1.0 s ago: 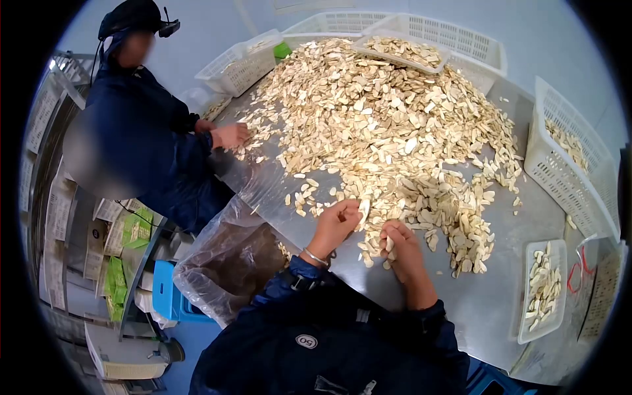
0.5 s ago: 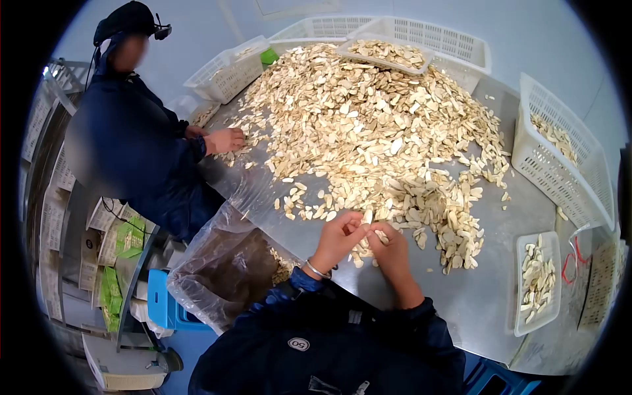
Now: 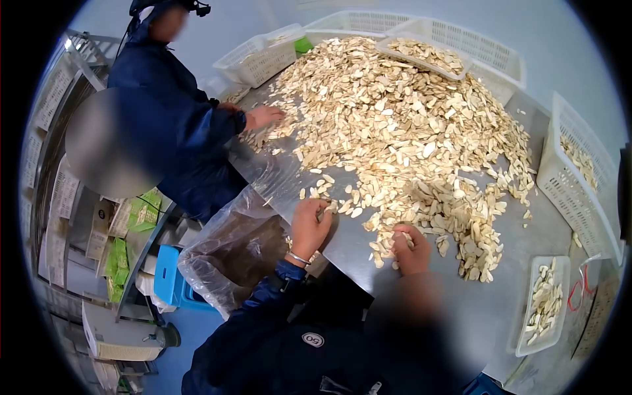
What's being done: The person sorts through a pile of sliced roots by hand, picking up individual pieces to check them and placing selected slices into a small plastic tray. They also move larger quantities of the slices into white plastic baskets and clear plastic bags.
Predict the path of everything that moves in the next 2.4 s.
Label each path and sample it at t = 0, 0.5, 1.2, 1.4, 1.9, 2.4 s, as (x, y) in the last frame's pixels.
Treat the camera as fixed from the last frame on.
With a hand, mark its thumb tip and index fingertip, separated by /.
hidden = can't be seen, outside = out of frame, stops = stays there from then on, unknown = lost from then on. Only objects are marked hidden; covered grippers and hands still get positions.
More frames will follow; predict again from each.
small cluster of root slices: (318, 191) (318, 191) (318, 189) (296, 202) (302, 254) (302, 254)
left hand: (333, 211)/(329, 206) (367, 227)/(366, 217) (339, 215)/(337, 209) (339, 208)/(336, 195) (302, 197)/(298, 191) (378, 172)/(374, 161)

